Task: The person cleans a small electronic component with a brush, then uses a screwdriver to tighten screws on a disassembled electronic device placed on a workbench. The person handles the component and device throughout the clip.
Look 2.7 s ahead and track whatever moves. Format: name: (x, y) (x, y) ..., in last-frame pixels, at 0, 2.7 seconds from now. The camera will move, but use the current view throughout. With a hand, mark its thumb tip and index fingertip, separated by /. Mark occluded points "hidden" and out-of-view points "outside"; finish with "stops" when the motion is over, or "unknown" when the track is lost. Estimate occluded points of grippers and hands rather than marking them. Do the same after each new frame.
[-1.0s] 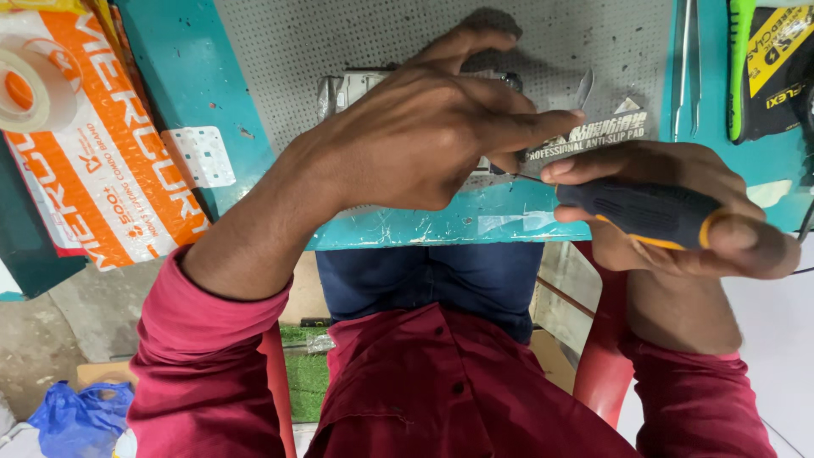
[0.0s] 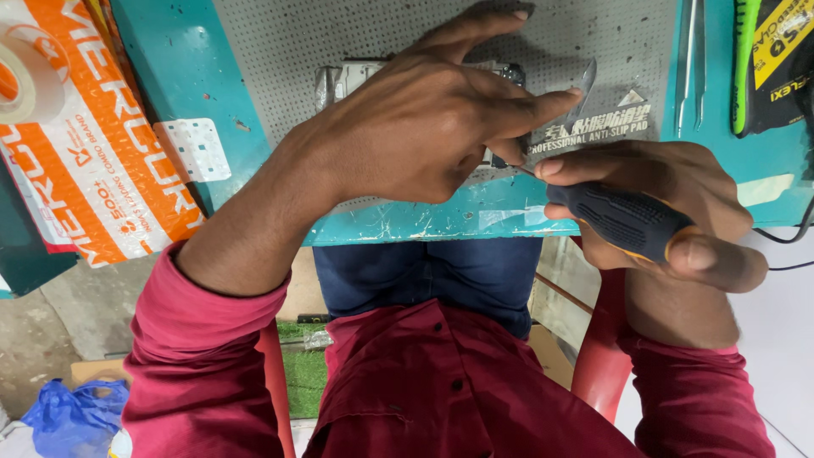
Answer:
black and orange screwdriver: (616, 216) (593, 186)
left hand: (473, 147)/(581, 92) outside

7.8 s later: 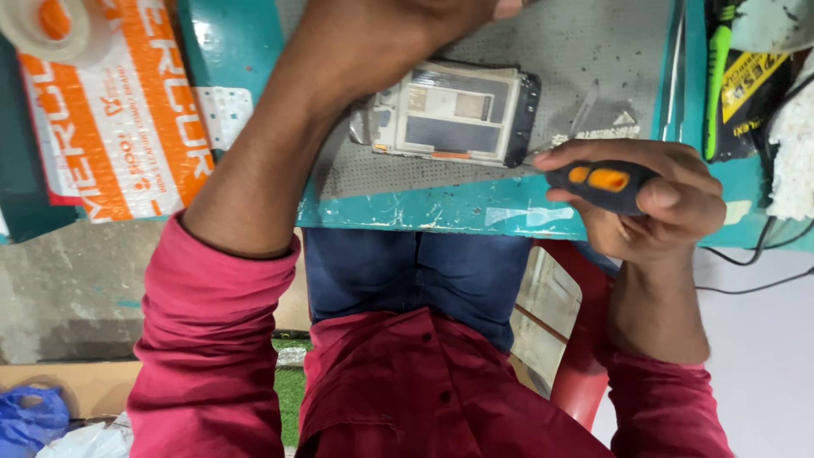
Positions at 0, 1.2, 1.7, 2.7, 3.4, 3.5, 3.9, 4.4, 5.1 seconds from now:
black and orange screwdriver: (598, 183) (596, 171) (587, 175) (689, 179) (684, 174) (691, 175) (698, 178) (685, 184) (651, 137)
left hand: (496, 11)/(477, 8) (514, 26)/outside (522, 33)/outside (529, 111)/(605, 27) (532, 115)/(609, 36) (532, 117)/(609, 38) (533, 117)/(605, 36) (531, 117)/(604, 39) (490, 100)/(595, 61)
right hand: (536, 204)/(643, 178) (529, 192)/(655, 150) (526, 194)/(616, 166) (763, 234)/(761, 160) (726, 223)/(758, 171) (682, 203)/(793, 179) (626, 161)/outside (760, 229)/(713, 151) (600, 132)/(768, 157)

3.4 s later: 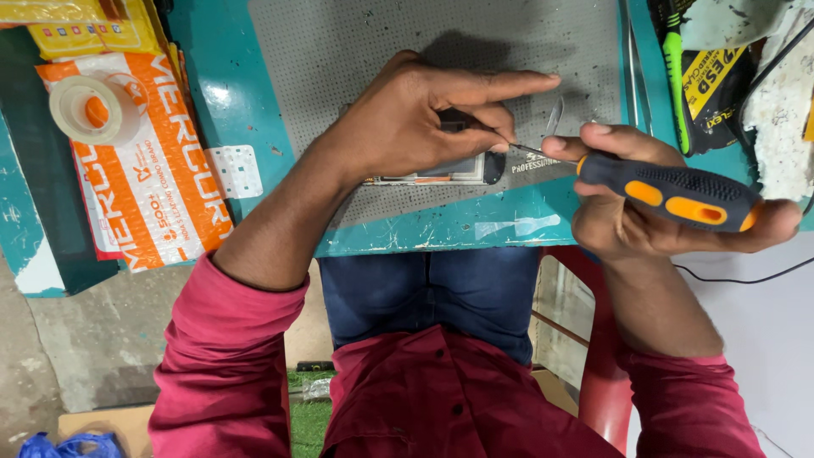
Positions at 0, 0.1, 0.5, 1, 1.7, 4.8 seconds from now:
black and orange screwdriver: (649, 186) (652, 187) (658, 189) (653, 195) (605, 158) (571, 124)
left hand: (501, 146)/(552, 77) (502, 148)/(554, 78) (503, 148)/(550, 76) (500, 149)/(550, 79) (467, 134)/(550, 96) unknown
right hand: (698, 228)/(709, 179) (652, 213)/(737, 185) (597, 178)/(777, 213) (731, 231)/(670, 164) (567, 155)/(695, 171) (522, 168)/(620, 103)

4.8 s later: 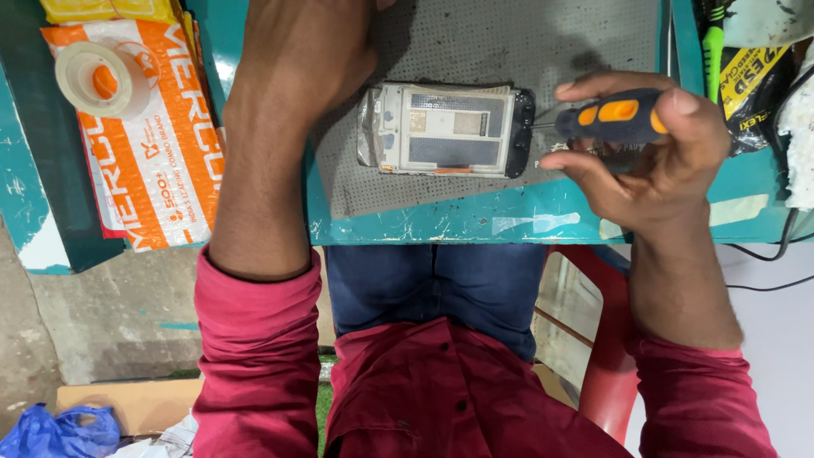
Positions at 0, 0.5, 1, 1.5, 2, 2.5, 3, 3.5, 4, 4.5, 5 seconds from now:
black and orange screwdriver: (605, 117) (598, 131) (610, 122) (606, 124) (604, 116) (600, 115) (598, 120) (589, 112) (600, 103) (596, 98) (584, 111)
right hand: (545, 162)/(667, 96) (542, 151)/(662, 90) (551, 149)/(661, 92) (543, 150)/(663, 88) (557, 140)/(652, 85) (546, 141)/(656, 82) (544, 153)/(656, 88) (540, 135)/(648, 78) (541, 140)/(648, 68) (578, 118)/(649, 65) (549, 121)/(636, 93)

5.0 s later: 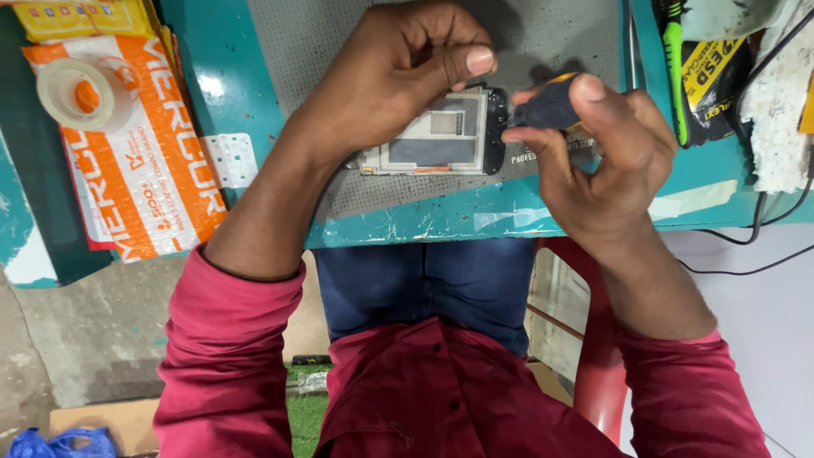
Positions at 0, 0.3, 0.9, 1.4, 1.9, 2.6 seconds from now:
black and orange screwdriver: (547, 107) (556, 93) (644, 181) (642, 182) (670, 160) (578, 124)
left hand: (487, 62)/(479, 65) (498, 66)/(490, 72) (500, 79)/(504, 93) (506, 83)/(509, 99) (517, 103)/(511, 103) (451, 154)/(479, 141)
right hand: (519, 118)/(589, 86) (529, 116)/(614, 71) (766, 237)/(627, 153) (702, 220)/(612, 125) (612, 155)/(712, 146) (528, 134)/(639, 104)

